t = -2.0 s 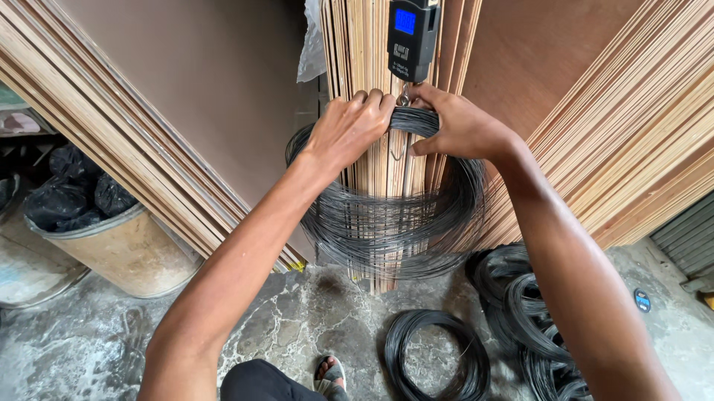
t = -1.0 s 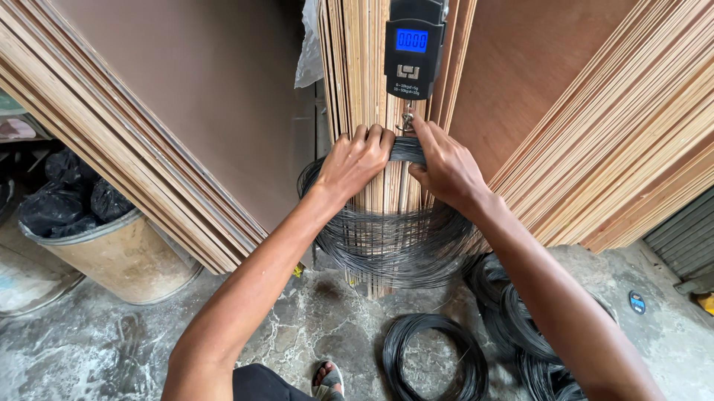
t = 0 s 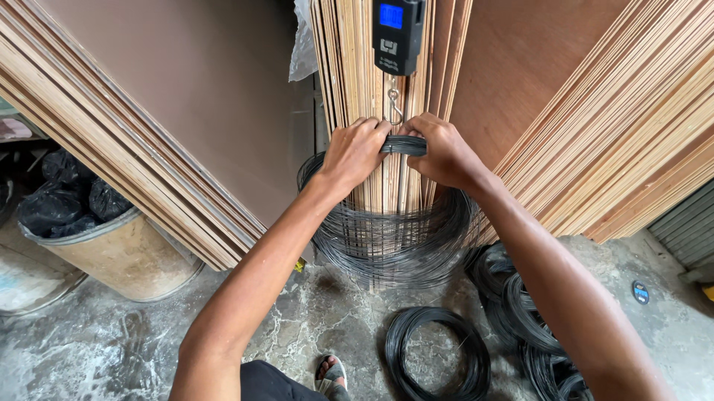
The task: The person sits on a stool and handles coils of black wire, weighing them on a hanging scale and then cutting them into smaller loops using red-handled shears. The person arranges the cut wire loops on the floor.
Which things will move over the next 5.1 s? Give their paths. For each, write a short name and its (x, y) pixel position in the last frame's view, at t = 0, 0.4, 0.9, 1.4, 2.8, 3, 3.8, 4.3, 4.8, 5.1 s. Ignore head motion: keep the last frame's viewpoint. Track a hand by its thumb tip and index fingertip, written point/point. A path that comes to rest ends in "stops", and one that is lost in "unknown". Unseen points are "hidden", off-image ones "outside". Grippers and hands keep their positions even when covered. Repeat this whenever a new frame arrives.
small coil of black wire: (388, 209) (391, 213) (392, 208) (397, 204) (391, 207) (393, 206) (392, 201) (411, 278) (419, 325) (416, 322)
black digital hanging scale: (397, 35) (397, 35) (397, 35) (397, 35) (397, 35) (397, 35) (411, 67) hidden hidden hidden
left hand: (380, 152)/(384, 135) (382, 155)/(384, 133) (396, 156)/(377, 114) (397, 163)/(375, 107) (369, 154)/(378, 140) (370, 148)/(378, 135) (361, 127)/(376, 123) (385, 224)/(394, 218) (408, 300)/(410, 297) (404, 306)/(404, 306)
right hand: (413, 161)/(404, 135) (410, 165)/(400, 133) (412, 162)/(414, 117) (417, 163)/(426, 111) (410, 161)/(416, 136) (413, 161)/(416, 133) (411, 51)/(434, 64) (430, 265)/(426, 235) (421, 320)/(421, 303) (468, 329)/(475, 328)

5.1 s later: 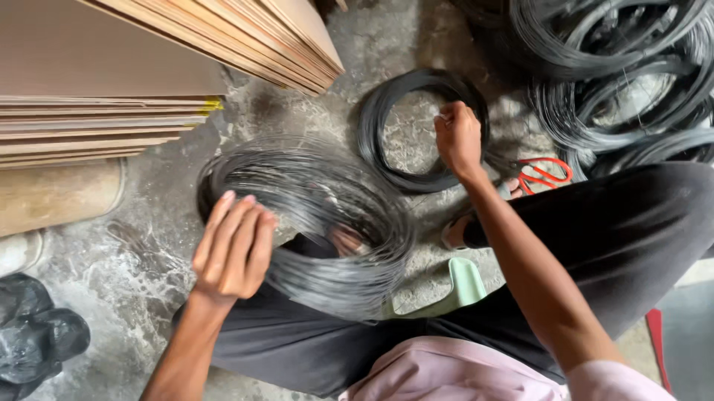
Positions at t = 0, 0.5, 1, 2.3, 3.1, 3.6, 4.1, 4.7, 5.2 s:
small coil of black wire: (306, 228) (308, 217) (324, 201) (330, 186) (345, 191) (350, 198) (358, 192) (349, 202) (324, 202)
left hand: (272, 213)/(272, 213) (284, 208)/(285, 216) (316, 196)/(308, 193) (320, 188)/(315, 189) (337, 196)/(334, 191) (339, 200)/(338, 201) (352, 200)/(342, 198) (342, 214)/(333, 215) (319, 209)/(310, 208)
right hand: (440, 109)/(449, 105) (387, 134)/(381, 134) (376, 184)/(393, 155) (417, 138)/(428, 128) (368, 214)/(361, 213) (424, 136)/(424, 127) (375, 220)/(365, 216) (454, 175)/(457, 181) (384, 184)/(365, 209)

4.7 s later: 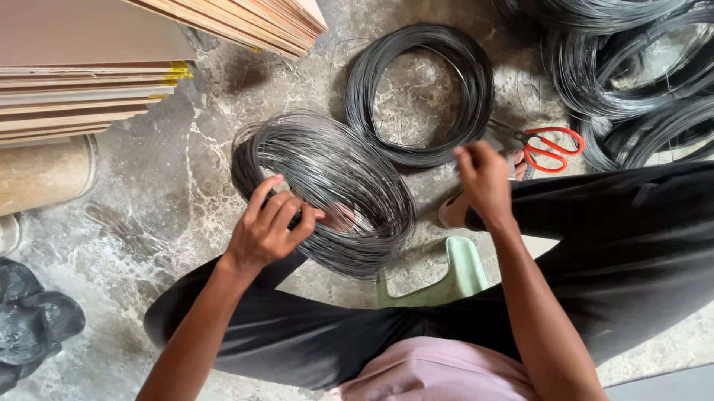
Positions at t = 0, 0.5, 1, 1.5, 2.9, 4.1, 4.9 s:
small coil of black wire: (324, 194) (304, 189) (295, 200) (312, 193) (282, 161) stops
left hand: (316, 206)/(307, 208) (289, 201)/(278, 201) (285, 203)/(282, 215) (296, 234)/(293, 234) (251, 189)/(254, 174) (305, 126)/(305, 131) (417, 133)/(415, 112)
right hand: (451, 153)/(455, 159) (373, 163)/(353, 190) (362, 183)/(324, 217) (394, 168)/(345, 190) (315, 173)/(332, 168) (387, 132)/(375, 140) (534, 141)/(542, 134)

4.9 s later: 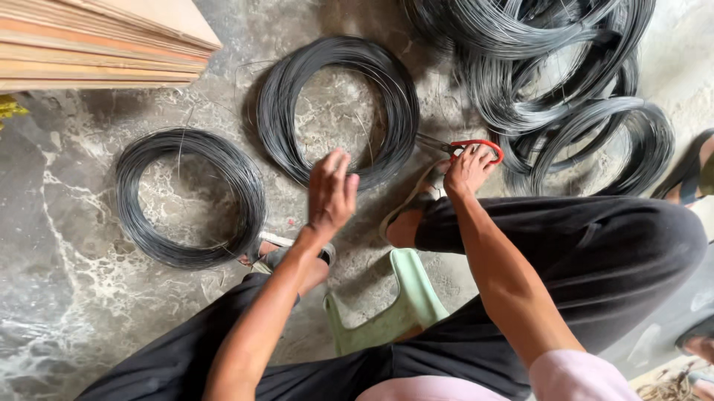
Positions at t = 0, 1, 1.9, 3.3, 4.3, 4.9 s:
red-handled shears: (463, 149) (344, 174) (268, 205) (248, 180) (253, 178) (251, 185)
left hand: (357, 171)/(351, 149) (375, 173)/(369, 137) (201, 149)/(200, 135) (194, 165)/(192, 163) (219, 165)/(217, 161) (222, 163)/(220, 161)
right hand: (465, 152)/(471, 144) (338, 196)/(337, 166) (259, 205)/(258, 220) (236, 189)/(248, 200) (249, 169)/(246, 197) (230, 189)/(244, 208)

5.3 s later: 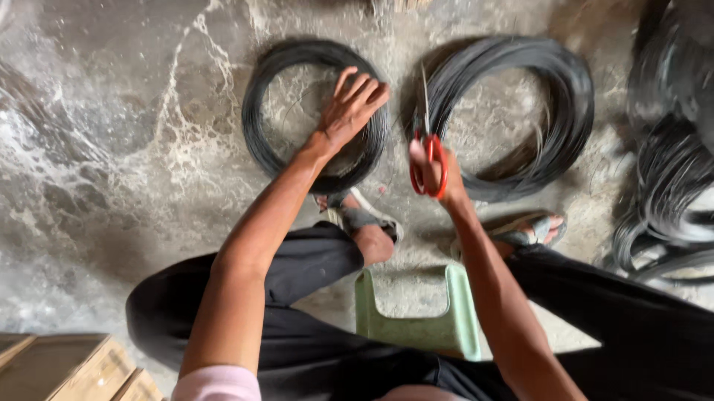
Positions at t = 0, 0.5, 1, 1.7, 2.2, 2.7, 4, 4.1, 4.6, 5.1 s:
red-handled shears: (427, 145) (585, 232) (563, 213) (554, 227) (514, 211) (476, 215) (484, 206) (492, 208) (591, 204) (565, 202)
left hand: (374, 98)/(382, 97) (279, 46)/(286, 24) (354, 117)/(329, 120) (366, 158)/(358, 141) (397, 165)/(390, 150) (398, 169)/(392, 166) (435, 197)/(457, 182) (448, 215)/(471, 198) (467, 220)/(484, 208) (466, 220)/(473, 206)
right hand: (410, 154)/(418, 182) (574, 215)/(572, 230) (546, 215)/(552, 230) (530, 216)/(556, 229) (489, 216)/(500, 225) (456, 227)/(471, 230) (464, 224)/(486, 206) (472, 224)/(494, 207) (546, 202)/(574, 211) (535, 202)/(550, 203)

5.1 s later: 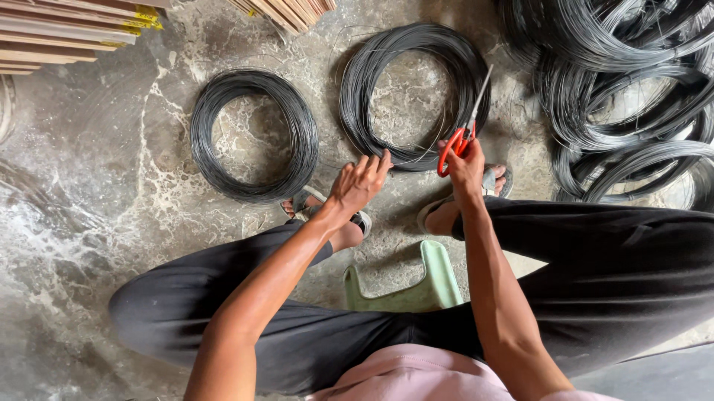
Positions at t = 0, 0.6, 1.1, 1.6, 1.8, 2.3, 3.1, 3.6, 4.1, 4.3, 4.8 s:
red-handled shears: (465, 134) (466, 133) (462, 135) (544, 112) (560, 114) (569, 115) (537, 111) (556, 111) (448, 137) (437, 135) (432, 119)
left hand: (383, 168)/(384, 155) (398, 172)/(397, 159) (421, 173)/(411, 144) (378, 158)/(371, 152) (366, 149)/(362, 141) (367, 145)/(364, 128) (429, 127)/(433, 122) (411, 68)/(418, 68) (417, 66)/(426, 66) (415, 70)/(423, 69) (417, 88)/(420, 83)
right hand: (441, 141)/(457, 140) (440, 141)/(451, 143) (435, 149)/(452, 146) (512, 108)/(527, 116) (529, 107)/(543, 114) (549, 105)/(550, 101) (502, 120)/(512, 118) (534, 114)/(543, 114) (442, 139)/(441, 155) (417, 137)/(432, 157) (405, 130)/(422, 142)

